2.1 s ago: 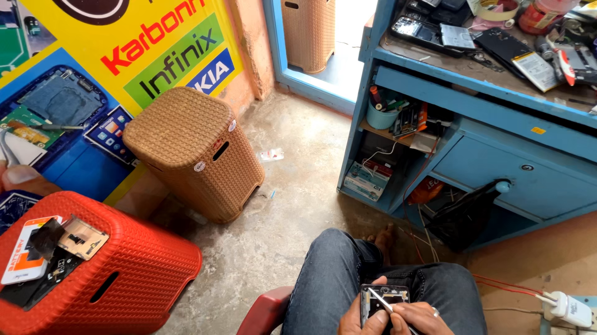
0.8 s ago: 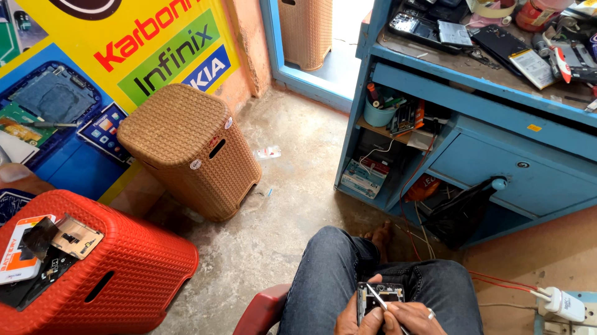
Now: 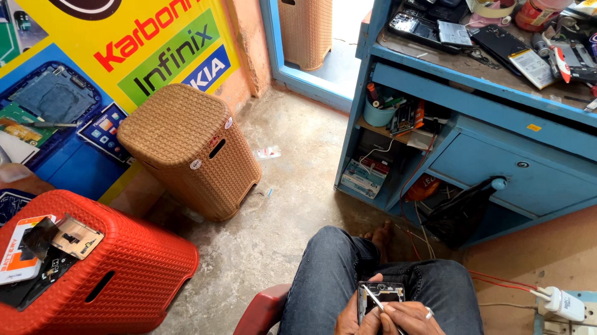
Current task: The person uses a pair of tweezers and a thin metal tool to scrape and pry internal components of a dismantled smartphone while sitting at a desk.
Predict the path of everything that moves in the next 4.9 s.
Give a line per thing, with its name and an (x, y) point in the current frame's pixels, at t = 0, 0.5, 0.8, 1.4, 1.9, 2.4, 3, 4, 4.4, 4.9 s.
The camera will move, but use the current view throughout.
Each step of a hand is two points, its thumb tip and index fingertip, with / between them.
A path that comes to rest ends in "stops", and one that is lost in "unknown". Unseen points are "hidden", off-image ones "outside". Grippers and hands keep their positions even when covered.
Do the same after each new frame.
dismantled smartphone frame: (381, 304) (380, 303) (381, 304) (382, 309) (386, 311) (384, 309) (393, 309) (391, 312) (386, 309) (387, 308)
metal tweezers: (382, 309) (384, 307) (392, 307) (437, 308) (425, 295) (423, 293) (434, 295) (431, 297) (410, 294) (398, 310)
left hand: (378, 305)/(380, 280) (377, 304)/(378, 279) (379, 305)/(380, 276) (368, 290)/(367, 269) (361, 285)/(361, 278) (359, 279)/(353, 275) (273, 254)/(264, 261) (373, 298)/(375, 274) stops
right hand: (382, 312)/(390, 305) (384, 310)/(390, 303) (394, 309)/(404, 305) (410, 290)/(407, 283) (411, 291)/(407, 280) (409, 290)/(408, 278) (420, 288)/(419, 276) (416, 292)/(415, 280) (424, 309)/(423, 287) (393, 311)/(394, 297)

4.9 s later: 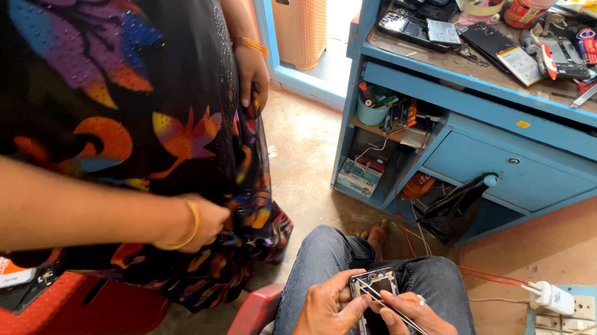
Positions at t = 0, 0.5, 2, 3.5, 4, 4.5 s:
dismantled smartphone frame: (378, 305) (378, 303) (387, 313) (397, 279) (401, 274) (403, 283)
metal tweezers: (390, 307) (389, 304) (429, 321) (439, 266) (447, 265) (444, 270)
left hand: (363, 299)/(363, 275) (364, 296)/(366, 274) (369, 275)/(365, 269) (377, 226)/(372, 226) (375, 224)/(377, 219) (370, 225)/(364, 224)
right hand: (385, 308)/(386, 294) (386, 307)/(384, 293) (402, 312)/(409, 297) (415, 250)/(411, 240) (420, 246)/(418, 235) (414, 252)/(410, 237)

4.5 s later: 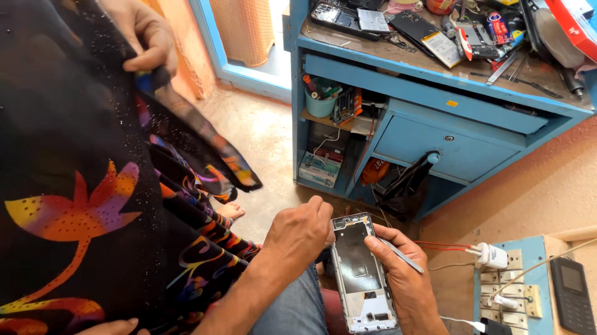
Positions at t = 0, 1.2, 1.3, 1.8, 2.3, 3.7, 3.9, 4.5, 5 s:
dismantled smartphone frame: (363, 273) (368, 255) (368, 253) (370, 254) (370, 255) (359, 244) (324, 250) (341, 251) (358, 251)
metal tweezers: (399, 254) (411, 247) (412, 247) (416, 249) (418, 251) (422, 259) (433, 234) hidden hidden
thin flat metal blade tool: (503, 67) (503, 67) (503, 67) (503, 67) (503, 67) (503, 67) (503, 67) (503, 67) (519, 65)
left hand: (327, 221)/(320, 220) (345, 278)/(354, 277) (348, 291)/(356, 275) (340, 293)/(341, 293) (346, 287)/(338, 290) (325, 271)/(330, 257) (273, 228)/(279, 220) (254, 207)/(245, 213) (248, 214)/(240, 214)
right hand: (370, 241)/(367, 227) (384, 226)/(379, 217) (385, 226)/(380, 217) (387, 225)/(383, 215) (391, 226)/(389, 215) (405, 230)/(398, 215) (432, 232)/(423, 219) (525, 80)/(547, 78) (490, 93)/(513, 94)

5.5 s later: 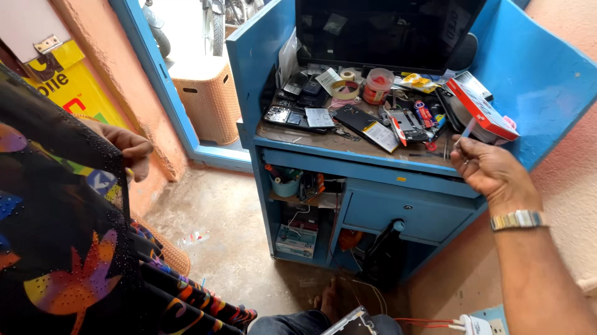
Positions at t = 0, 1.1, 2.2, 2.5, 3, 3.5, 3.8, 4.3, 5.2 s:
dismantled smartphone frame: (353, 326) outside outside stops
thin flat metal blade tool: (465, 133) outside outside outside outside outside outside outside outside
left hand: (250, 301)/(248, 296) outside/(339, 334) outside outside outside stops
right hand: (466, 139)/(460, 140) outside/(355, 326) outside outside outside outside outside outside outside

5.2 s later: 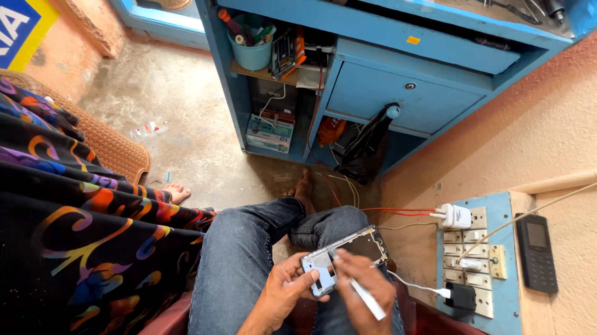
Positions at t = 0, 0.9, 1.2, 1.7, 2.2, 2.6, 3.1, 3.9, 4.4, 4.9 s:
thin flat metal blade tool: (360, 288) (362, 284) (360, 282) (372, 278) (386, 268) (376, 275) (393, 262) (387, 261) (373, 268) (360, 275)
right hand: (342, 275)/(341, 261) (348, 271)/(346, 258) (347, 271)/(345, 257) (357, 263)/(357, 251) (367, 258)/(364, 246) (359, 264)/(357, 251) (375, 253)/(373, 239) (367, 249)/(366, 237) (359, 251)/(360, 236) (343, 260)/(343, 247)

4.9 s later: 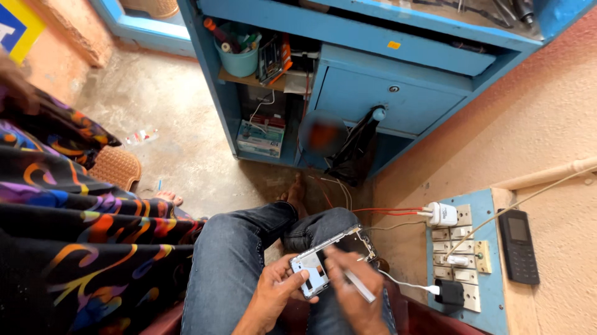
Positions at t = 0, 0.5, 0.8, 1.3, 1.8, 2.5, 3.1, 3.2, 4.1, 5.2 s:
thin flat metal blade tool: (349, 274) (335, 279) (323, 283) (331, 276) (327, 280) (324, 284) stops
right hand: (332, 261)/(332, 248) (311, 268)/(312, 256) (305, 273)/(304, 261) (309, 271)/(307, 259) (305, 271)/(304, 260) stops

